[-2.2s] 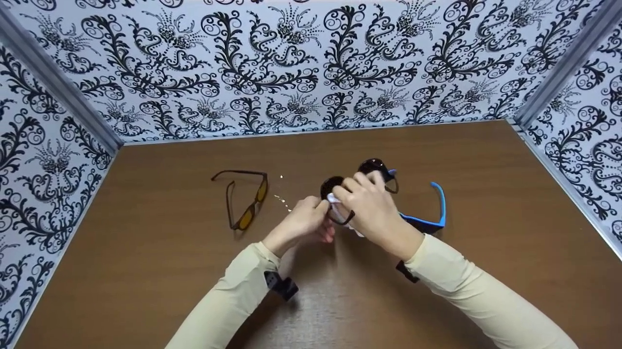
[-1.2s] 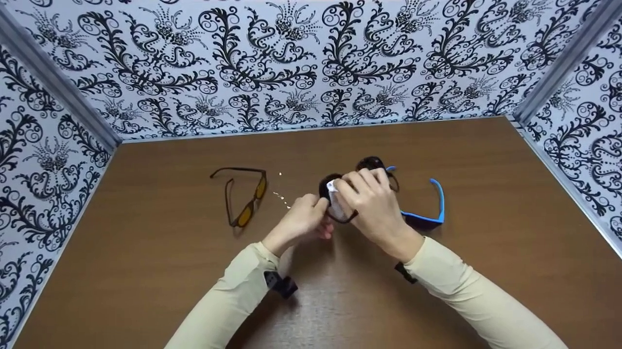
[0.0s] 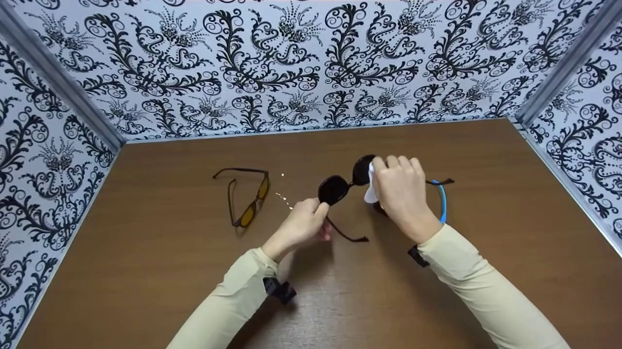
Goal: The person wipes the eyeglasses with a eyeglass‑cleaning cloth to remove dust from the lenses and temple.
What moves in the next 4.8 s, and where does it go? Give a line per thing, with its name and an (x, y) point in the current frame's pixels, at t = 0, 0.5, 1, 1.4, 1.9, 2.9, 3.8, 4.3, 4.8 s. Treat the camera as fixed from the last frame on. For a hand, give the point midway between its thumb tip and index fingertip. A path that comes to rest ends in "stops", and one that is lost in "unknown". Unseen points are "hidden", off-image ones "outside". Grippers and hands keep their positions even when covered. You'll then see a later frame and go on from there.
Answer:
dark brown sunglasses: (350, 184) (349, 188) (349, 188) (351, 188) (352, 190) (352, 193) (350, 191) (335, 185) (314, 175)
white cleaning cloth: (372, 184) (366, 200) (363, 198) (366, 194) (368, 195) (373, 196) (375, 201) (370, 189) (407, 169)
left hand: (329, 215) (329, 217) (328, 217) (330, 218) (331, 220) (330, 222) (326, 219) (313, 213) (294, 204)
right hand: (377, 170) (368, 184) (365, 182) (367, 176) (371, 179) (376, 181) (377, 185) (376, 173) (424, 148)

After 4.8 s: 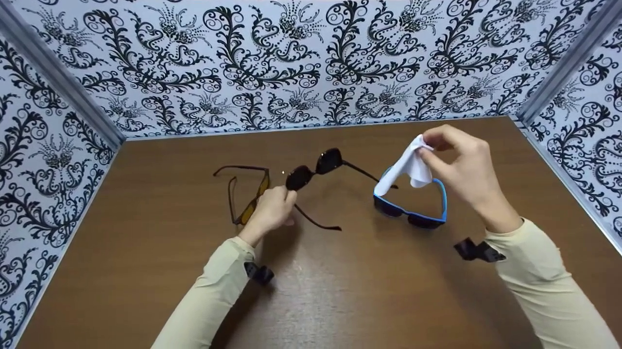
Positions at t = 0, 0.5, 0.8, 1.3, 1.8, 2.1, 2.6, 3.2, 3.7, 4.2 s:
dark brown sunglasses: (315, 173) (303, 169) (311, 169) (330, 178) (315, 168) (303, 162) (293, 159) (311, 172) (323, 186) (320, 189)
white cleaning cloth: (408, 167) (405, 176) (378, 200) (371, 184) (371, 190) (372, 204) (367, 218) (359, 209) (351, 196) (353, 212)
left hand: (294, 202) (282, 199) (286, 200) (299, 206) (286, 197) (277, 193) (270, 190) (281, 199) (289, 208) (286, 207)
right hand: (425, 146) (423, 157) (386, 179) (377, 165) (377, 177) (378, 189) (377, 202) (368, 196) (360, 188) (370, 206)

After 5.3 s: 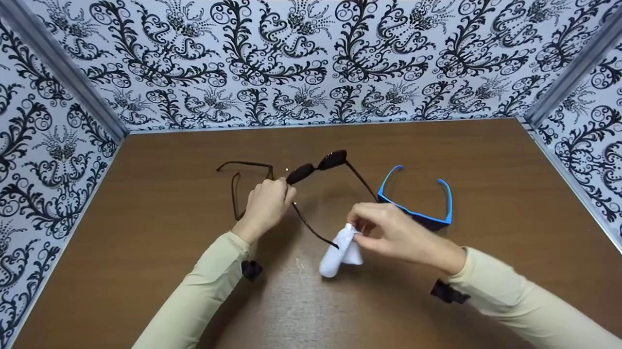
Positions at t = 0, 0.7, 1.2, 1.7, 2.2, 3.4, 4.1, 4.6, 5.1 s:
dark brown sunglasses: (317, 169) (333, 174) (338, 172) (323, 165) (308, 162) (336, 177) (304, 164) (290, 163) (298, 158)
white cleaning cloth: (341, 251) (308, 232) (313, 219) (329, 245) (340, 257) (316, 218) (354, 195) (376, 183) (387, 182)
left hand: (289, 196) (305, 201) (311, 201) (297, 194) (284, 190) (308, 202) (279, 191) (269, 186) (267, 168)
right hand: (354, 237) (324, 214) (327, 205) (342, 229) (354, 241) (327, 209) (374, 189) (400, 176) (410, 175)

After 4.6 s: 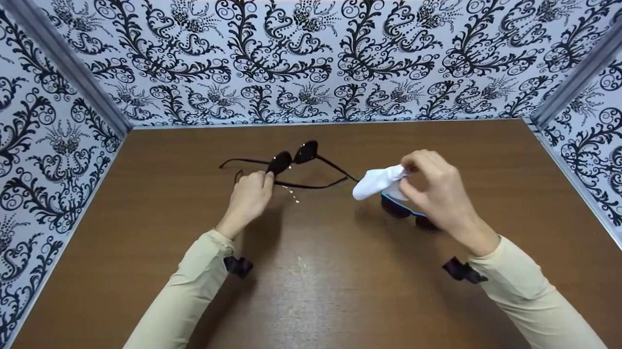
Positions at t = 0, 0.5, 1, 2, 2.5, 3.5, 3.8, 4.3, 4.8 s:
dark brown sunglasses: (294, 161) (303, 156) (308, 137) (326, 184) (323, 187) (322, 180) stops
white cleaning cloth: (380, 182) (391, 182) (392, 183) (397, 187) (416, 179) (431, 174) (430, 176) (427, 175) (417, 166)
blue-framed sunglasses: (414, 214) (414, 214) (414, 214) (414, 214) (414, 214) (414, 214) (414, 214) (411, 211) (400, 191)
left hand: (272, 183) (271, 166) (275, 149) (298, 190) (290, 197) (381, 201) (383, 205) (377, 206) (363, 202)
right hand: (405, 176) (414, 175) (414, 175) (420, 180) (442, 171) (456, 169) (459, 168) (454, 168) (435, 155)

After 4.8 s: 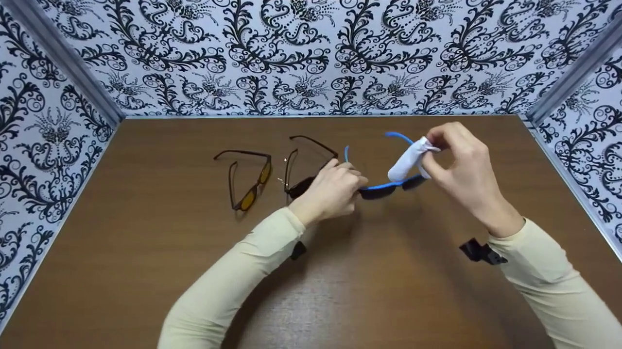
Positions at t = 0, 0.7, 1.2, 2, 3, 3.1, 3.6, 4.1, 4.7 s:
white cleaning cloth: (412, 159) (382, 148) (356, 177) (356, 178) (345, 177) (336, 185) (342, 185) (344, 190) (338, 201)
blue-framed sunglasses: (395, 184) (340, 153) (346, 159) (341, 154) (342, 158) (346, 159) (353, 164) stops
left hand: (358, 195) (321, 187) (330, 199) (326, 199) (326, 203) (328, 203) (328, 208) stops
right hand: (431, 149) (400, 141) (355, 170) (351, 174) (350, 180) (342, 186) (346, 187) (349, 191) (344, 198)

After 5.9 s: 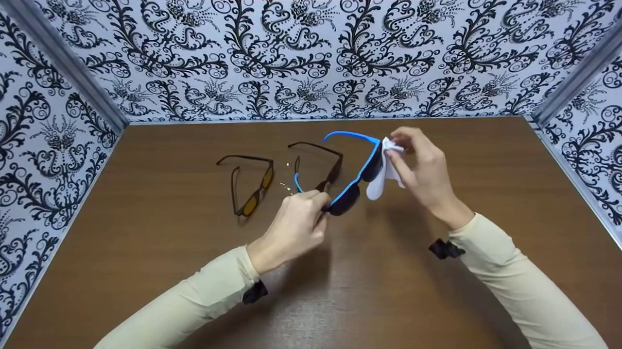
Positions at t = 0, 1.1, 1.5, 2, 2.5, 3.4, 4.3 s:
white cleaning cloth: (386, 168) (367, 177) (366, 172) (365, 179) (364, 183) (386, 188) (379, 186)
blue-framed sunglasses: (359, 177) (353, 176) (357, 182) (358, 183) (356, 185) (360, 193) (361, 186)
right hand: (392, 147) (367, 176) (372, 174) (372, 181) (371, 183) (385, 181) (379, 178)

